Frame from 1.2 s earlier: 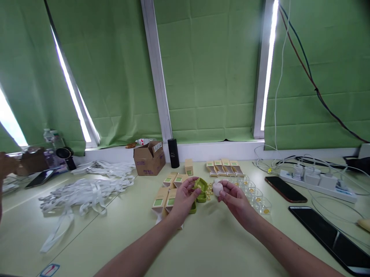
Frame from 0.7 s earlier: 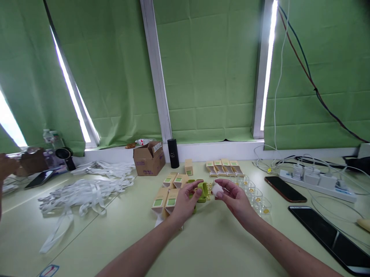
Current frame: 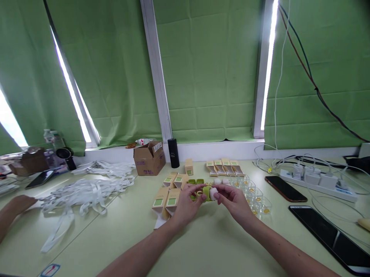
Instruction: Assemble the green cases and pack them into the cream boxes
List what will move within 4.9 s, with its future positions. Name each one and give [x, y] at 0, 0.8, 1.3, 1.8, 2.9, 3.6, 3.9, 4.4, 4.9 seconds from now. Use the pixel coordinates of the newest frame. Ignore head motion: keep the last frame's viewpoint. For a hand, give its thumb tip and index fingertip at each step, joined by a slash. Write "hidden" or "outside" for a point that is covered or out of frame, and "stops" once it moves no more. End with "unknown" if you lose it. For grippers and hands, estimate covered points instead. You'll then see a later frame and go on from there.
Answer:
left hand: [208, 192]/[206, 185] [212, 200]/[208, 184] [209, 200]/[209, 184] [211, 198]/[211, 185] [214, 198]/[210, 185] [215, 203]/[211, 184] [217, 204]/[211, 185] [216, 200]/[212, 187] [212, 197]/[210, 186]
right hand: [213, 193]/[212, 188] [213, 193]/[211, 189] [211, 196]/[213, 195] [213, 203]/[206, 192] stops

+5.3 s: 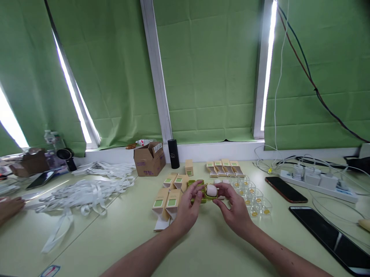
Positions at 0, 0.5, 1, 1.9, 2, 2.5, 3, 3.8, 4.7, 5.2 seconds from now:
green case lid: [209, 194] [209, 194] [209, 194] [198, 178] [198, 176] [197, 177] [196, 178] [196, 179] [199, 180] [204, 184]
white rounded cube insert: [212, 190] [212, 188] [208, 184] [202, 179] [201, 176] [201, 178] [199, 178] [200, 181] [201, 182] [207, 188]
clear case base with yellow sticker: [254, 212] [254, 212] [254, 212] [254, 212] [254, 212] [257, 212] [219, 192] [219, 193] [210, 198] [212, 197]
left hand: [202, 190]/[202, 181] [200, 199]/[209, 188] [207, 199]/[207, 186] [198, 176]/[199, 185] [197, 174]/[198, 181] [197, 178]/[197, 185] [194, 178]/[196, 184] [195, 180]/[196, 187] [198, 181]/[199, 188] [204, 183]/[204, 191]
right hand: [215, 197]/[215, 187] [216, 192]/[213, 188] [216, 190]/[214, 197] [229, 176]/[228, 179] [230, 177]/[230, 180] [260, 211]/[254, 212] [219, 197]/[223, 196] [220, 190]/[220, 183] [213, 205]/[212, 193] [214, 197]/[212, 195]

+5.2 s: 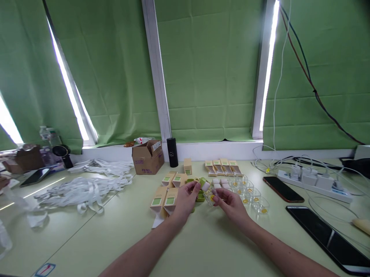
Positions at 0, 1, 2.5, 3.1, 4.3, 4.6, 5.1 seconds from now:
green case lid: [203, 183] [209, 189] [211, 189] [213, 188] [210, 191] [209, 193] [210, 198]
white rounded cube insert: [206, 187] [211, 195] hidden hidden hidden [213, 193] hidden
left hand: [202, 182]/[203, 190] [209, 189]/[207, 192] [212, 194]/[207, 186] [210, 193]/[207, 186] [215, 200]/[207, 183] [212, 204]/[208, 187] [206, 203]/[211, 189]
right hand: [213, 196]/[211, 194] [214, 197]/[211, 193] [217, 194]/[213, 183] [219, 193]/[213, 182] [214, 198]/[217, 184] [215, 200]/[218, 184] [226, 191]/[226, 182]

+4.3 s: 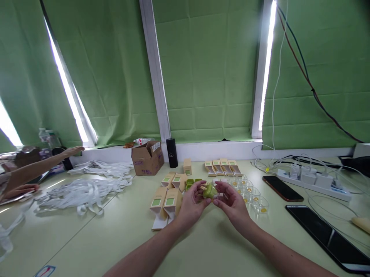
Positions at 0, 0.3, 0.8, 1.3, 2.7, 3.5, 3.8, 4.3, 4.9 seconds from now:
green case lid: [209, 191] [208, 194] [209, 198] [212, 205] [210, 207] [210, 207] [210, 207] [210, 207] hidden
clear case base with yellow sticker: [213, 192] [214, 193] [213, 197] [213, 211] [211, 217] stops
cream box with green label: [209, 166] [209, 166] [209, 166] [209, 166] hidden hidden [197, 175] [200, 173] [213, 189]
left hand: [214, 200]/[207, 183] [211, 205]/[207, 187] [206, 203]/[210, 189] [213, 216]/[212, 205] [198, 192]/[203, 192] unknown
right hand: [213, 199]/[216, 184] [215, 200]/[217, 184] [225, 191]/[225, 182] [228, 188]/[226, 182] unknown

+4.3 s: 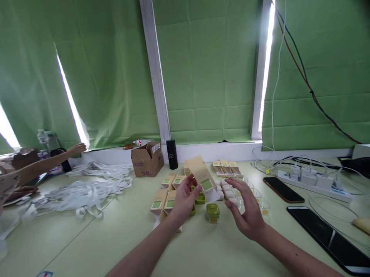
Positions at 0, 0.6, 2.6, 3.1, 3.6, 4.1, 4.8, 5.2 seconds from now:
cream box with green label: [202, 175] [215, 191] [212, 185] [213, 188] stops
left hand: [201, 185]/[198, 174] [200, 199]/[212, 194] [203, 191]/[204, 183] [211, 199]/[209, 186] [211, 198]/[209, 188] [213, 200]/[211, 190] [220, 215]/[213, 184] [217, 206]/[211, 185]
right hand: [229, 201]/[227, 184] [228, 203]/[221, 187] [225, 198]/[217, 186] [223, 198]/[215, 184] [221, 199]/[217, 184] [220, 197]/[217, 186] stops

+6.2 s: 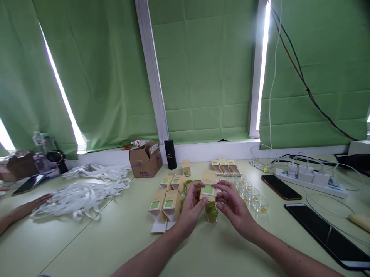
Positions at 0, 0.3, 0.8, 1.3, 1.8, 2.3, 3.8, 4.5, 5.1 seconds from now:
green case lid: [212, 209] [212, 209] [212, 209] [212, 209] [212, 209] [211, 208] [221, 202] [221, 202] [227, 181]
clear case base with yellow sticker: [212, 219] [212, 219] [212, 219] [212, 219] [212, 219] [212, 218] [222, 211] [221, 212] [224, 187]
cream box with green label: [209, 186] [210, 186] [209, 186] [209, 186] [210, 175] [196, 182] [207, 206] stops
left hand: [208, 197]/[204, 187] [210, 197]/[205, 188] [208, 196]/[204, 191] [207, 197]/[205, 190] [202, 194]/[202, 179] [200, 188]/[193, 179] [198, 200]/[201, 197] [202, 194]/[205, 190] [203, 199]/[204, 186]
right hand: [219, 202]/[213, 187] [217, 201]/[213, 187] [218, 198]/[213, 188] [218, 196]/[212, 187] [219, 200]/[216, 180] [217, 210]/[208, 199] [228, 210]/[220, 200] [228, 210]/[220, 199] [227, 187]/[227, 176]

